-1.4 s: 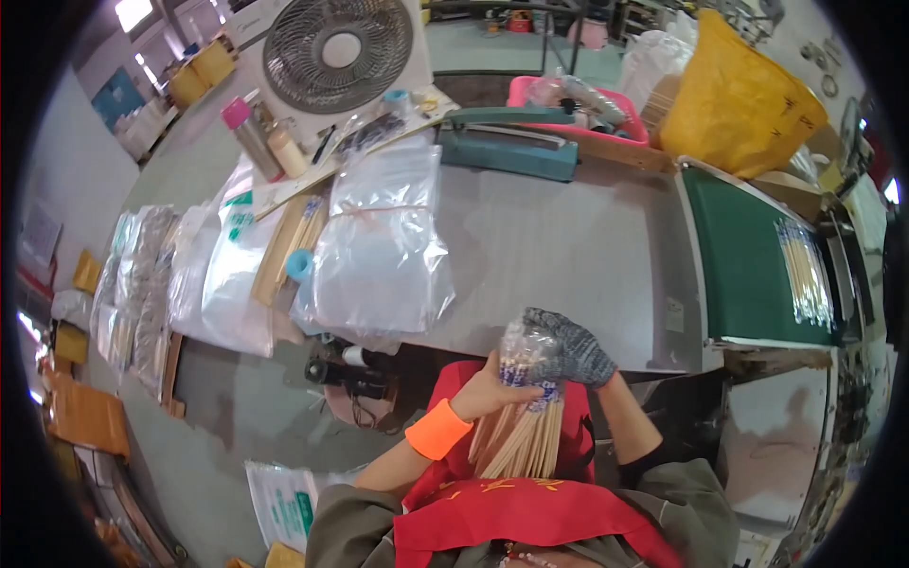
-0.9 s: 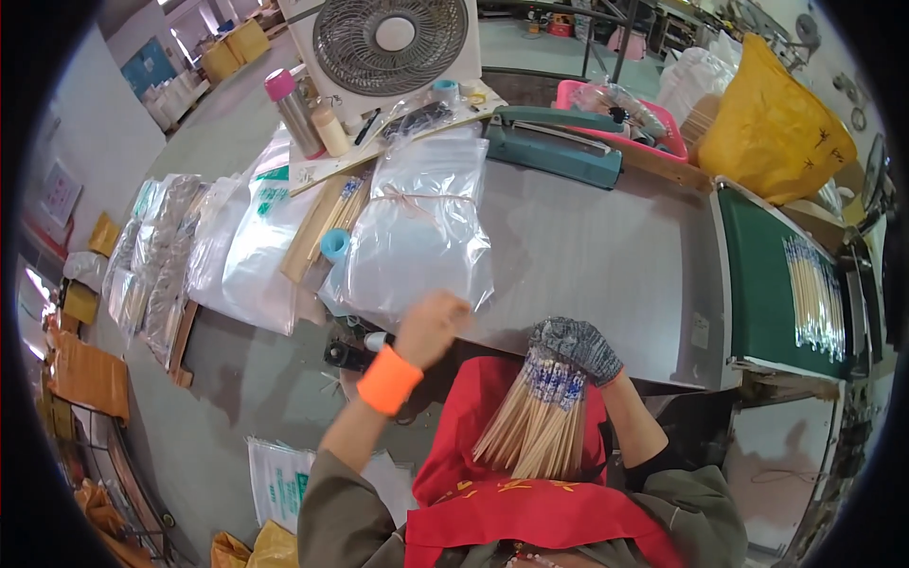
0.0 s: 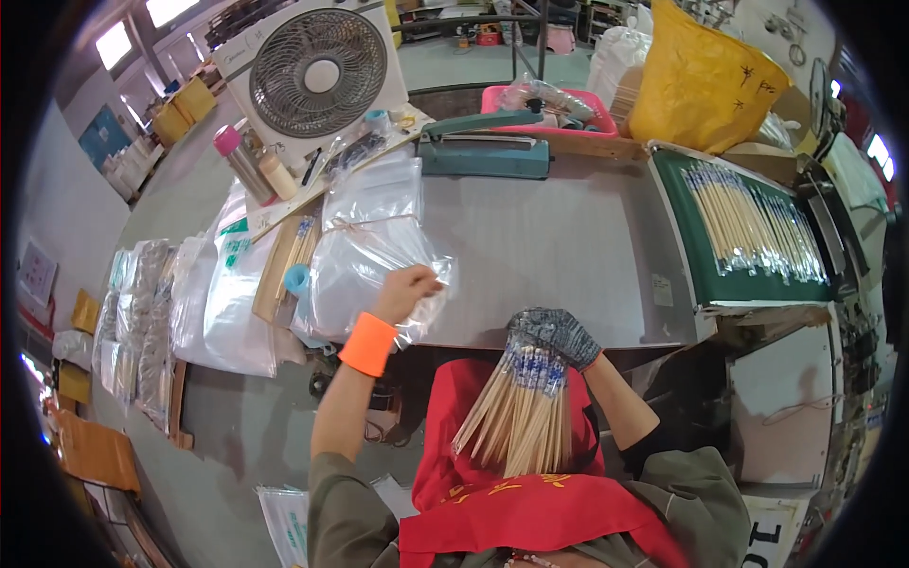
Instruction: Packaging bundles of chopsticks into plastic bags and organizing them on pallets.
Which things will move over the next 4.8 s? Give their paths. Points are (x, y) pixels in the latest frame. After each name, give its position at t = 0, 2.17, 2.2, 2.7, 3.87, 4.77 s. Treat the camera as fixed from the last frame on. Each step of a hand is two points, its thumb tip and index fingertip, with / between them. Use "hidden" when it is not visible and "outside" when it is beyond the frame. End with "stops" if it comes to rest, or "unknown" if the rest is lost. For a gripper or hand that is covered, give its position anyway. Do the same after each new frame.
bundle of wrapped chopsticks: (525, 402) (517, 258) (509, 255) (537, 189) (553, 308) (574, 380)
clear plastic bag: (386, 260) (520, 266) (511, 263) (538, 186) (554, 305) (584, 369)
left hand: (432, 285)/(435, 287) (466, 247)/(472, 239) (464, 245)/(470, 235) (445, 211)/(441, 191) (434, 214)/(423, 190) (574, 380)/(568, 300)
right hand: (527, 335)/(514, 327) (568, 223)/(570, 214) (567, 229)/(567, 219) (634, 190)/(623, 181) (614, 202)/(606, 161) (595, 385)/(628, 351)

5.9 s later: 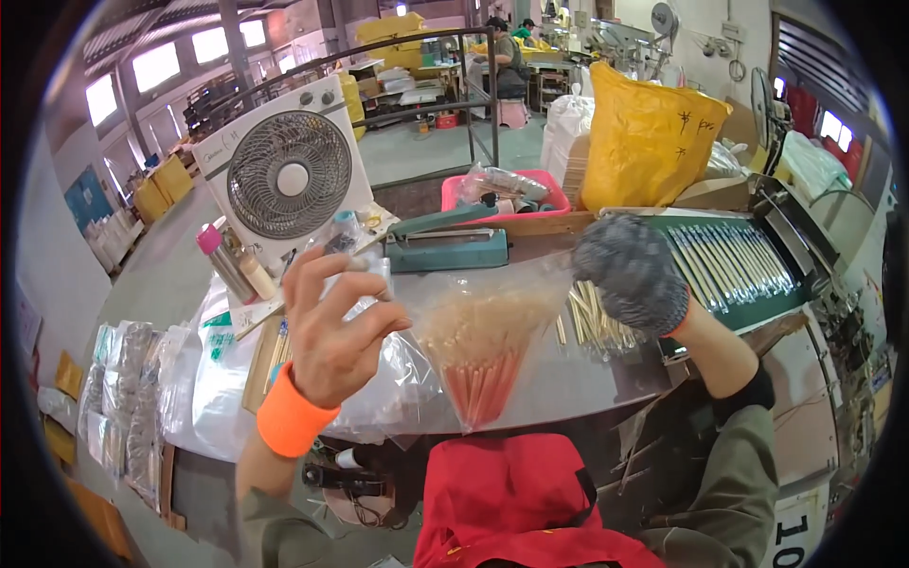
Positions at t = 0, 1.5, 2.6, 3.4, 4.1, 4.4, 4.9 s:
bundle of wrapped chopsticks: (483, 344) (466, 311) (429, 316) stops
clear plastic bag: (483, 334) (466, 301) (429, 314) stops
bundle of wrapped chopsticks: (599, 319) (599, 319) (599, 319) (588, 281) (562, 290) (546, 292) (553, 296)
left hand: (398, 323)/(389, 321) (456, 264)/(463, 270) (496, 326)/(494, 310) (517, 328)/(491, 310) (523, 323)/(497, 304) (508, 327)/(483, 313) (509, 306)/(495, 302)
right hand: (600, 263)/(586, 247) (463, 194)/(471, 188) (623, 387)/(631, 377) (680, 274)/(683, 255) (621, 265)/(630, 254) (587, 260)/(603, 249) (583, 251)/(603, 258)

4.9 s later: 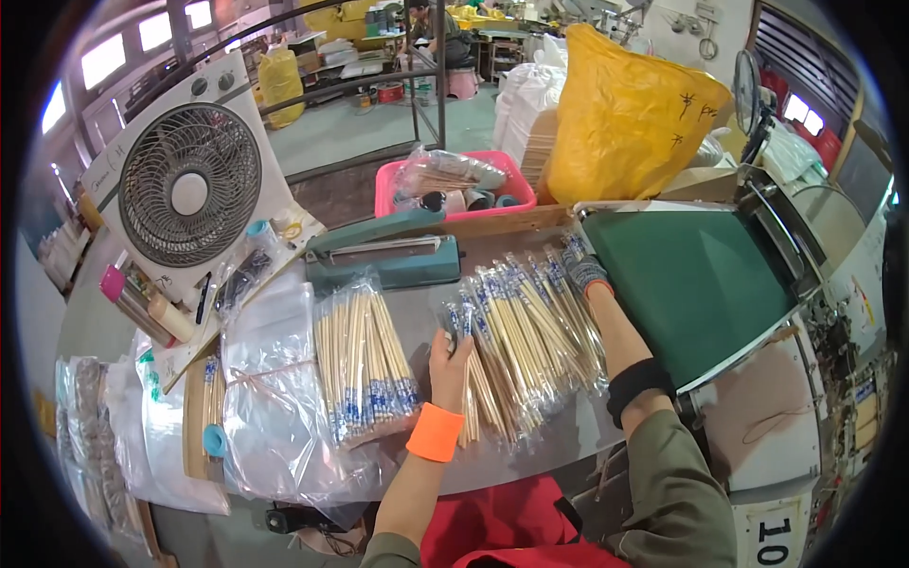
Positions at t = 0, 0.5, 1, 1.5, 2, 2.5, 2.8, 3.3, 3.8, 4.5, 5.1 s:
bundle of wrapped chopsticks: (523, 341) (486, 398) (497, 532) (486, 541) (478, 553) (458, 547) (484, 533) (492, 531) (468, 513) (549, 454) (511, 457)
clear plastic bag: hidden hidden hidden (279, 433) (304, 438) (328, 449) (471, 471) (485, 473) (435, 483) (485, 407) (454, 418)
left hand: (465, 339)/(446, 328) (481, 385)/(454, 361) (498, 524)/(475, 478) (424, 490)/(412, 480) (386, 479)/(387, 478) (391, 518)/(393, 518) (471, 562)/(477, 562) (450, 536)/(450, 534) (329, 484)/(325, 459) (337, 370)/(344, 370) (386, 384)/(393, 369)
right hand: (553, 256)/(575, 260) (490, 381)/(491, 361) (517, 481)/(511, 431) (477, 488)/(459, 471) (473, 491)/(453, 477) (398, 510)/(393, 485) outside/(499, 529) (531, 515)/(531, 496) (534, 478)/(545, 458) (599, 339)/(576, 322) (491, 375)/(473, 352)

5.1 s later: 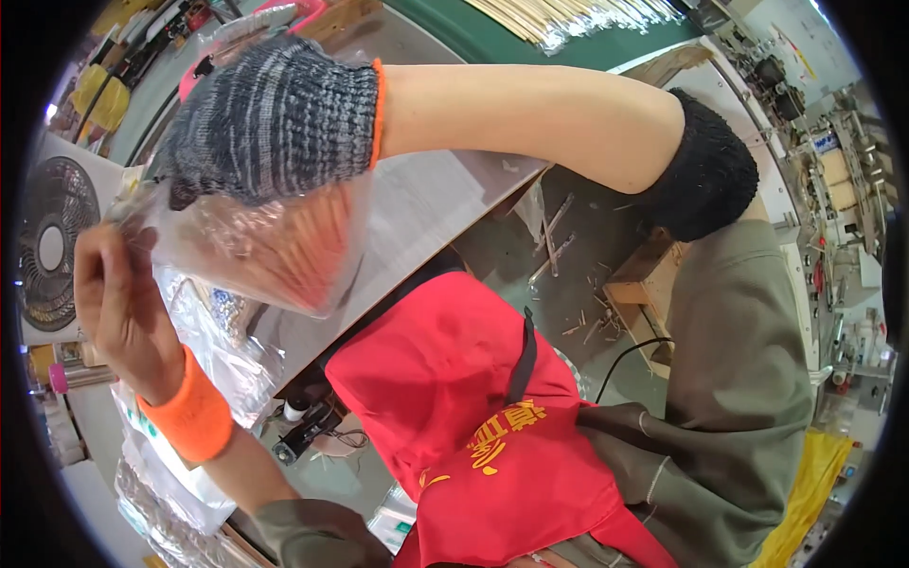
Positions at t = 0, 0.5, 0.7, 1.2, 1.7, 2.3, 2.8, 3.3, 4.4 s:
bundle of wrapped chopsticks: (277, 248) (275, 222) (255, 235) (253, 187) (269, 184) (304, 181) (305, 164) (338, 119) (337, 100)
clear plastic bag: (259, 244) (270, 220) (250, 225) (252, 182) (259, 186) (273, 193) (283, 182) (336, 124) (334, 116)
large plastic bag with green print: outside outside outside outside outside outside outside outside (442, 546)
teal heat sealer: (194, 140) (196, 140) (197, 139) (195, 140) (176, 110) (200, 110) stops
left hand: (115, 247)/(122, 230) (195, 201)/(187, 195) (200, 197)/(205, 188) (191, 164)/(203, 157) unknown
right hand: (227, 170)/(207, 161) (170, 135)/(156, 142) (187, 78)/(188, 56) (206, 94)/(201, 85) (258, 51)/(264, 43) (336, 254)/(330, 224) (452, 227)/(453, 193) (355, 126)/(341, 125) (348, 73)/(338, 68)

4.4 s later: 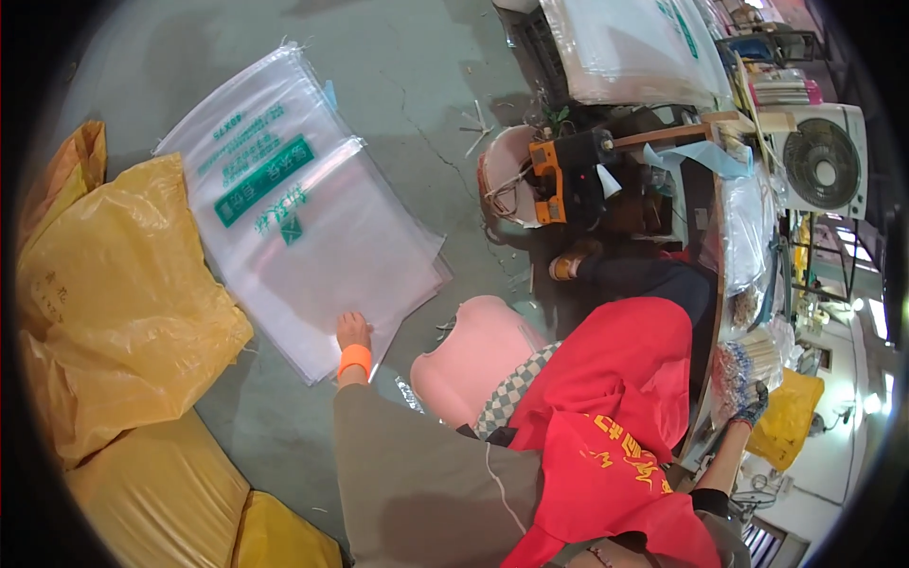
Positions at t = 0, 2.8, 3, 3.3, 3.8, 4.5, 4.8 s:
bundle of wrapped chopsticks: (748, 369) (651, 352) hidden hidden hidden hidden hidden
clear plastic bag: (748, 369) (651, 352) hidden hidden hidden hidden hidden
large plastic bag with green print: (305, 220) (610, 351) (602, 358) (663, 332) stops
blue roll of label tape: (757, 171) (757, 171) (757, 171) (757, 171) (743, 152) stops
left hand: (366, 324)/(357, 319) (644, 511)/(641, 506) (618, 516)/(610, 512) (751, 252)/(750, 251) (714, 120)/(723, 118) (691, 147)/(697, 143) (454, 241)/(444, 240)
right hand: (759, 384)/(757, 375) (671, 335)/(670, 310) (657, 361)/(641, 347) (762, 270)/(758, 261) (725, 163)/(717, 150) (727, 166)/(723, 153) (746, 241)/(756, 223)

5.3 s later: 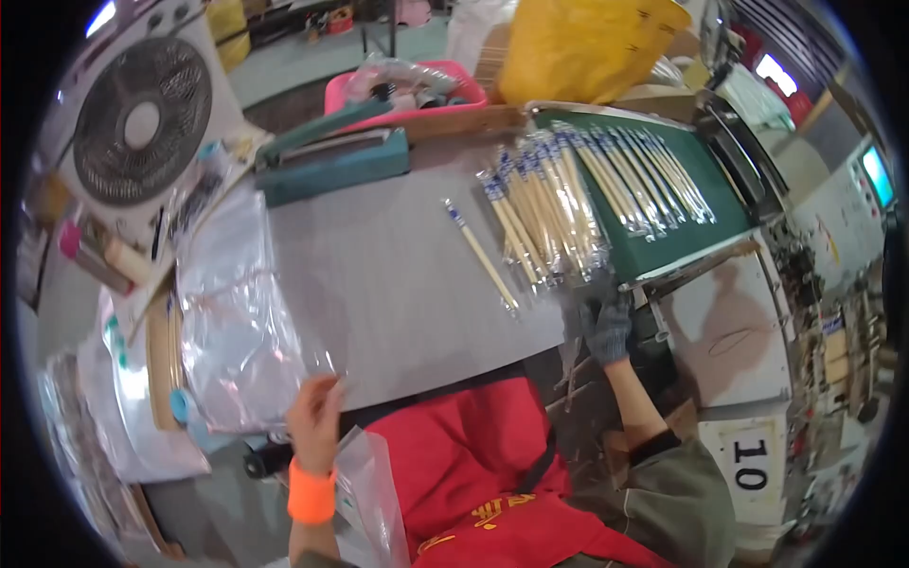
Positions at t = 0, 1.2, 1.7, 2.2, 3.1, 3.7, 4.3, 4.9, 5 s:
bundle of wrapped chopsticks: (544, 213) (477, 230) (436, 258) (456, 435) (455, 460) (439, 463) (472, 434) (445, 438) (433, 441)
clear plastic bag: hidden (237, 324) (237, 324) (237, 324) (238, 341) (284, 341) (471, 338) (426, 396) (418, 415)
left hand: (342, 389)/(340, 373) (436, 237)/(395, 224) (418, 226)/(401, 226) (452, 448)/(398, 399) (305, 396)/(300, 392) (351, 401)/(351, 400) (425, 431)/(406, 402) (419, 492)/(425, 486) (427, 504)/(435, 498)
right hand: (591, 302)/(605, 281) (543, 181)/(547, 172) (436, 214)/(441, 212) (472, 410)/(475, 371) (436, 389)/(418, 382) (372, 401)/(368, 384) (494, 457)/(507, 422) (514, 444)/(502, 438) (513, 458)/(503, 456)

